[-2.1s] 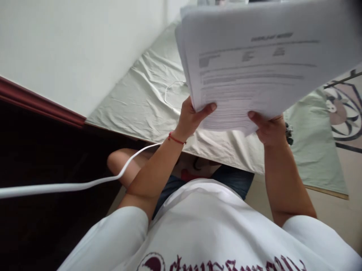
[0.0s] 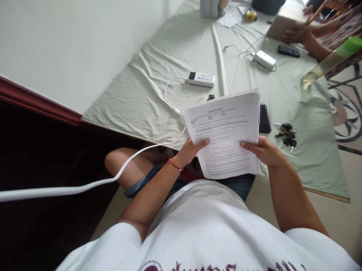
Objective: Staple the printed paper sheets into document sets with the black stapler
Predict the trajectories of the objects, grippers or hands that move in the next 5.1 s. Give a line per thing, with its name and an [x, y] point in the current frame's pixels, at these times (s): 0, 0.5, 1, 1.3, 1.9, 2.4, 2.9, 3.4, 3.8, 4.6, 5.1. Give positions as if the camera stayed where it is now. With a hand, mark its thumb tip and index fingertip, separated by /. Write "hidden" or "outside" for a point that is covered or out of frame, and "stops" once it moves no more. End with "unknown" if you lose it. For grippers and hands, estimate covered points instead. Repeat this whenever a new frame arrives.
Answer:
stack of printed paper sheets: [225, 137] [225, 150] [229, 151] [232, 152] [229, 148] [240, 116] [237, 120] [236, 121] [229, 147] [229, 147] [233, 144]
left hand: [210, 139]/[210, 131] [213, 135]/[215, 134] [216, 133]/[217, 134] [219, 134]/[219, 134] [217, 133]/[219, 132] [221, 117]/[219, 109] [220, 123]/[215, 110] [218, 114]/[220, 112] [207, 124]/[212, 126] [202, 125]/[202, 126] [209, 124]/[207, 123]
right hand: [241, 144]/[236, 142] [243, 114]/[246, 96] [211, 115]/[203, 114] [211, 112]/[202, 107] [221, 109]/[219, 92] [245, 133]/[248, 120] [246, 128]/[243, 115] [252, 125]/[242, 117] [248, 133]/[244, 140] [241, 132]/[240, 138] [247, 130]/[245, 135]

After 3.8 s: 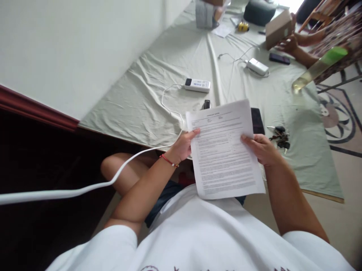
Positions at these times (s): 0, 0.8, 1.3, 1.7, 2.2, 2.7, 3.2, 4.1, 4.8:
stack of printed paper sheets: [224, 151] [225, 151] [228, 147] [228, 146] [225, 146] [223, 147] [222, 148] [219, 155] [218, 140]
left hand: [202, 128]/[207, 130] [198, 129]/[198, 130] [205, 128]/[203, 127] [201, 127]/[201, 130] [203, 126]/[201, 128] [202, 126]/[201, 128] [202, 126]/[202, 129] [197, 131]/[197, 138] [192, 140]/[193, 142]
right hand: [241, 137]/[238, 143] [236, 135]/[235, 141] [241, 134]/[240, 139] [242, 138]/[242, 134] [243, 154]/[244, 151] [221, 120]/[214, 110] [214, 124]/[204, 113] [229, 135]/[234, 122] [234, 129]/[233, 129]

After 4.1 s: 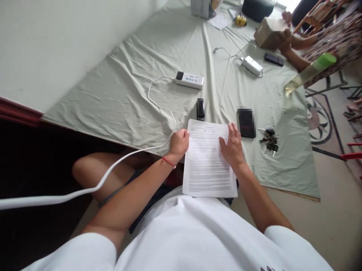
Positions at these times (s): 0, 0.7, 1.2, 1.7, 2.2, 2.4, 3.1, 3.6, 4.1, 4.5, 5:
stack of printed paper sheets: [209, 157] [209, 142] [208, 134] [206, 134] [206, 134] [206, 134] [206, 134] [205, 138] [206, 139] [206, 140] [207, 142]
left hand: [187, 132]/[187, 139] [181, 142]/[182, 144] [133, 166]/[137, 166] [129, 171]/[133, 171] stops
right hand: [221, 137]/[226, 123] [226, 132]/[225, 131] [222, 123]/[220, 125] [224, 125]/[222, 129] [224, 124]/[223, 131] [224, 125]/[224, 132] [225, 125]/[227, 133] [223, 127]/[224, 132] [223, 127]/[222, 127] [224, 127]/[223, 126] [225, 130]/[224, 129]

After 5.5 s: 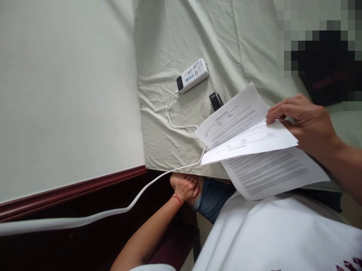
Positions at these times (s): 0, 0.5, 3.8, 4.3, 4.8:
stack of printed paper sheets: [255, 147] [256, 150] [231, 139] [239, 145] [245, 157]
right hand: [274, 119]/[268, 125] [264, 117]/[267, 119] [264, 113]/[259, 104] [262, 117]/[265, 92] [263, 136]/[262, 128]

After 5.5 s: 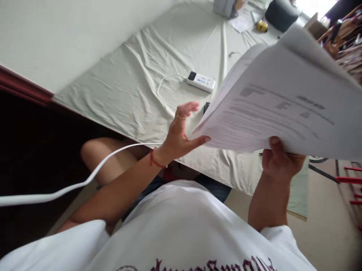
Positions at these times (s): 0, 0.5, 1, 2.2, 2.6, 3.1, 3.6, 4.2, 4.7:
stack of printed paper sheets: [271, 109] [230, 150] [229, 142] [214, 159] [211, 159] [212, 160] [212, 161] [212, 161] [209, 163]
left hand: [210, 142]/[199, 108] [210, 135]/[211, 134] [211, 145]/[212, 145] [203, 135]/[207, 139] [204, 136]/[205, 139] [203, 128]/[204, 133] [204, 129]/[202, 135] [207, 125]/[204, 133] [202, 128]/[202, 133]
right hand: [266, 139]/[284, 125] [254, 135]/[244, 136] unknown

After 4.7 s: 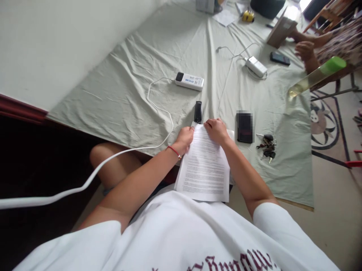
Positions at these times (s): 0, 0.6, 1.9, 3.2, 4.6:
stack of printed paper sheets: [205, 162] [212, 154] [208, 158] [200, 136] [199, 142]
left hand: [195, 128]/[195, 133] [196, 130]/[197, 133] [195, 133]/[195, 136] [141, 187]/[148, 185] [112, 177]/[119, 173]
right hand: [205, 122]/[204, 128] [206, 118]/[204, 123] [216, 128]/[210, 119] [217, 130]/[218, 135] [216, 135]/[219, 140]

